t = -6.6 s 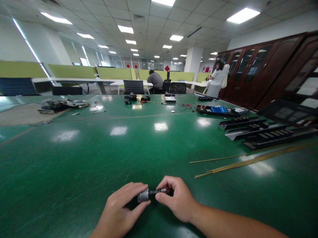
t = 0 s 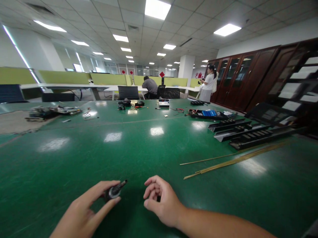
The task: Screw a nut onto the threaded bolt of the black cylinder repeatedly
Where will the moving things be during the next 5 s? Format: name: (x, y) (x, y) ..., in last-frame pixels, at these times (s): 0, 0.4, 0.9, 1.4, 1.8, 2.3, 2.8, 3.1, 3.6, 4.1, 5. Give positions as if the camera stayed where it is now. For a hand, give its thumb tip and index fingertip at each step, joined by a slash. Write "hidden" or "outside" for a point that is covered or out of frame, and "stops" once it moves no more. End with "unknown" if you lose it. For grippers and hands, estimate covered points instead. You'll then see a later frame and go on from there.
black and silver cylinder with threaded bolt: (115, 191) (127, 194) (133, 199) (130, 197) (131, 198) (134, 195) (134, 199) (134, 200) (134, 200) (132, 199) (131, 198)
left hand: (117, 200)/(117, 183) (128, 200)/(129, 186) (133, 203)/(136, 193) (131, 202)/(131, 190) (131, 204)/(133, 191) (133, 200)/(135, 188) (133, 203)/(137, 191) (133, 206)/(136, 193) (132, 206)/(135, 193) (132, 204)/(134, 192) (130, 203)/(133, 192)
right hand: (145, 206)/(145, 187) (147, 208)/(145, 180) (147, 207)/(143, 186) (148, 209)/(143, 190) (148, 207)/(143, 187) (143, 201)/(140, 189) (142, 200)/(140, 197) (142, 201)/(141, 198) (142, 200)/(141, 199) (143, 198)/(142, 197) (144, 196)/(143, 194)

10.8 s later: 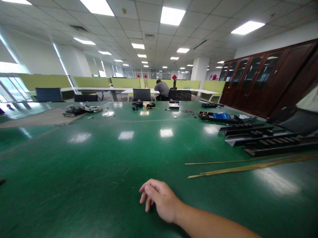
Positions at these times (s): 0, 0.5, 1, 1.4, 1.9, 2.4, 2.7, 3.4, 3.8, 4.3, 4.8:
black and silver cylinder with threaded bolt: hidden hidden hidden (143, 184) (141, 188) (141, 190) (142, 192) (142, 192) (142, 192) (141, 191) (140, 190)
right hand: (145, 185)/(140, 193) (144, 187)/(140, 193) (151, 182)/(148, 182) (155, 195)/(152, 174) (147, 192)/(145, 185) (145, 193)/(145, 189) (146, 195)/(147, 190) (146, 194)/(148, 191) (147, 193)/(148, 191) stops

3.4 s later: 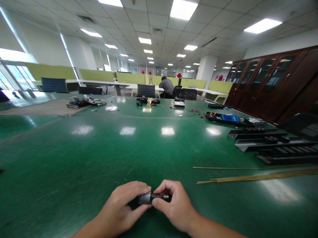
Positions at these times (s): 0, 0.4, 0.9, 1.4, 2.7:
black and silver cylinder with threaded bolt: (149, 198) (149, 198) (148, 197) (147, 196) (145, 191)
left hand: (145, 203)/(149, 191) (146, 202)/(149, 191) (145, 201)/(149, 190) (145, 200)/(148, 190) (144, 196)/(145, 184)
right hand: (154, 201)/(156, 197) (155, 200)/(156, 197) (155, 199)/(156, 197) (155, 198)/(157, 195) (159, 193)/(161, 190)

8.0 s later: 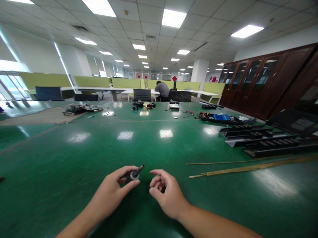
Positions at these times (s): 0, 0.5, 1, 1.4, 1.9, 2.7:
black and silver cylinder with threaded bolt: (134, 175) (143, 185) stops
left hand: (136, 180)/(136, 170) (143, 189)/(144, 181) (142, 190)/(143, 182) stops
right hand: (151, 192)/(150, 175) (153, 192)/(150, 177) (148, 190)/(147, 186) (147, 191)/(148, 188) stops

